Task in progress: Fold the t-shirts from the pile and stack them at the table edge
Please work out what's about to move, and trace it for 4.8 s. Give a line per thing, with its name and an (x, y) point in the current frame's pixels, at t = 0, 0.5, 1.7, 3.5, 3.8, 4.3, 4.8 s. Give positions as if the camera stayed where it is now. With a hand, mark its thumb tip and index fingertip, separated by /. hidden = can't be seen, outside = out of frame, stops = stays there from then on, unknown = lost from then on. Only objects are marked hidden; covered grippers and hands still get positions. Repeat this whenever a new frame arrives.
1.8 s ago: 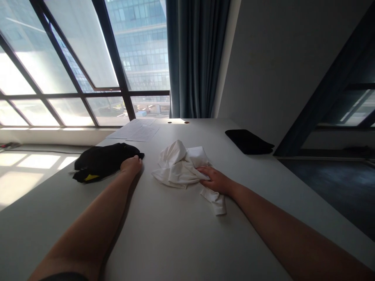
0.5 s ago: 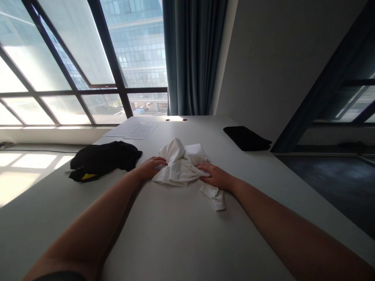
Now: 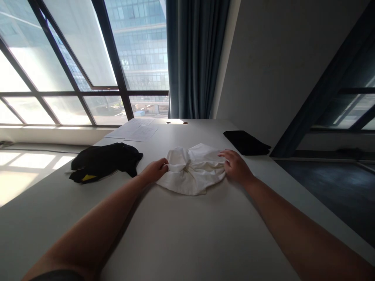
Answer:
white t-shirt: (192, 169) (200, 166) (194, 164) (203, 182) (203, 176) (201, 177) (200, 173)
left hand: (167, 166)/(168, 166) (173, 179)/(178, 172) (161, 157)/(162, 158) (155, 151)/(156, 142) (163, 153)/(164, 151) (193, 206)/(201, 191) (162, 169)/(165, 165)
right hand: (225, 161)/(217, 157) (194, 191)/(188, 186) (221, 154)/(222, 158) (242, 160)/(236, 153) (233, 153)/(233, 151) (214, 183)/(215, 182) (222, 175)/(226, 178)

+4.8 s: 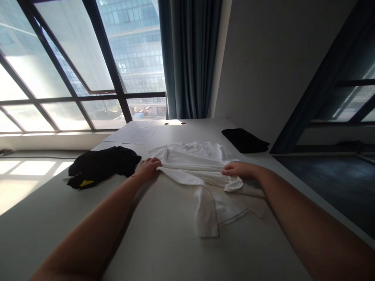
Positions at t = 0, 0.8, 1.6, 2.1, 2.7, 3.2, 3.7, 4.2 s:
white t-shirt: (198, 173) (200, 176) (198, 185) (197, 189) (198, 189) (195, 200) (194, 205) (194, 208)
left hand: (159, 171)/(163, 167) (187, 195)/(182, 201) (188, 232)/(188, 226) (181, 243)/(183, 241) (188, 223)/(198, 207) (152, 245)/(166, 223) (138, 278)/(156, 249) outside/(156, 255)
right hand: (220, 175)/(225, 177) (235, 170)/(227, 168) (221, 185)/(227, 190) (250, 211)/(258, 216) (262, 223)/(251, 213) (274, 259)/(257, 229) outside/(266, 245) outside/(269, 252)

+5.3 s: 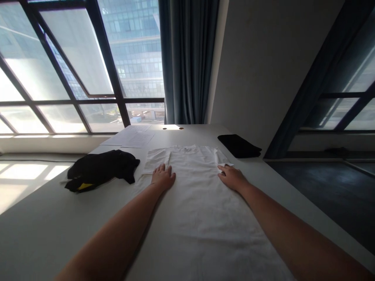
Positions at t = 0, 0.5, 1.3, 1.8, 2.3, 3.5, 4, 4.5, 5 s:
left hand: (175, 173)/(171, 168) (174, 172)/(170, 166) (159, 165)/(154, 156) (126, 163)/(124, 155) (141, 164)/(137, 159) (132, 155)/(132, 153) (166, 166)/(167, 152) (164, 167)/(160, 161) (164, 152)/(157, 149)
right hand: (220, 172)/(218, 165) (256, 153)/(248, 146) (238, 160)/(242, 157) (235, 164)/(235, 158) (232, 166)/(229, 160) (233, 165)/(231, 159) stops

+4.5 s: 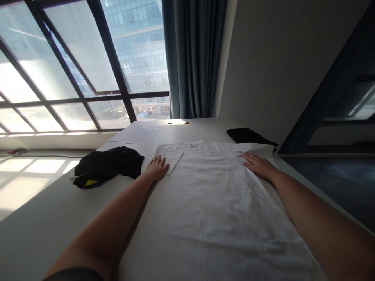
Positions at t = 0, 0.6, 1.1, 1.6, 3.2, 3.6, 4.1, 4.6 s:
left hand: (168, 165)/(164, 158) (168, 148)/(161, 146) (182, 147)/(178, 144) (166, 175)/(163, 167) unknown
right hand: (243, 162)/(241, 156) (244, 163)/(242, 157) (263, 160)/(265, 157) (260, 159)/(259, 156) unknown

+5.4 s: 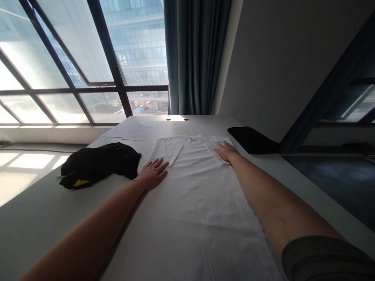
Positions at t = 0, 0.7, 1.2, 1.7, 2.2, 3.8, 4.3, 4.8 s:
white t-shirt: (195, 191) (198, 201) (198, 201) (198, 201) (198, 201) (200, 190) (197, 200) (208, 198)
left hand: (166, 171)/(168, 163) (139, 169)/(142, 163) (126, 175)/(126, 171) (135, 277)/(153, 247) outside/(125, 266) unknown
right hand: (214, 148)/(218, 143) (255, 171)/(247, 163) (277, 186)/(266, 174) (278, 258)/(258, 226) outside/(268, 254) (151, 152)/(151, 148) (169, 138)/(169, 140) (187, 150)/(189, 147)

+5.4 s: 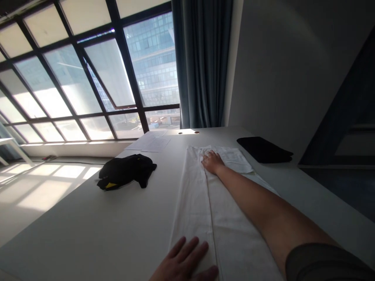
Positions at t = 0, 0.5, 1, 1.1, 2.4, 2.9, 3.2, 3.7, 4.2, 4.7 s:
white t-shirt: (216, 200) (237, 206) (249, 205) (249, 204) (210, 201) (207, 202) (207, 205) (209, 204) (209, 202) (211, 209)
left hand: outside/(214, 269) outside outside outside outside outside outside (212, 264)/(212, 255) (167, 264)/(187, 270) outside
right hand: (202, 161)/(203, 155) (273, 162)/(260, 162) (267, 161)/(258, 169) (266, 161)/(257, 167) (200, 164)/(202, 158) (208, 170)/(204, 168) (233, 196)/(226, 193) (233, 238)/(232, 238) (252, 248)/(252, 253) outside

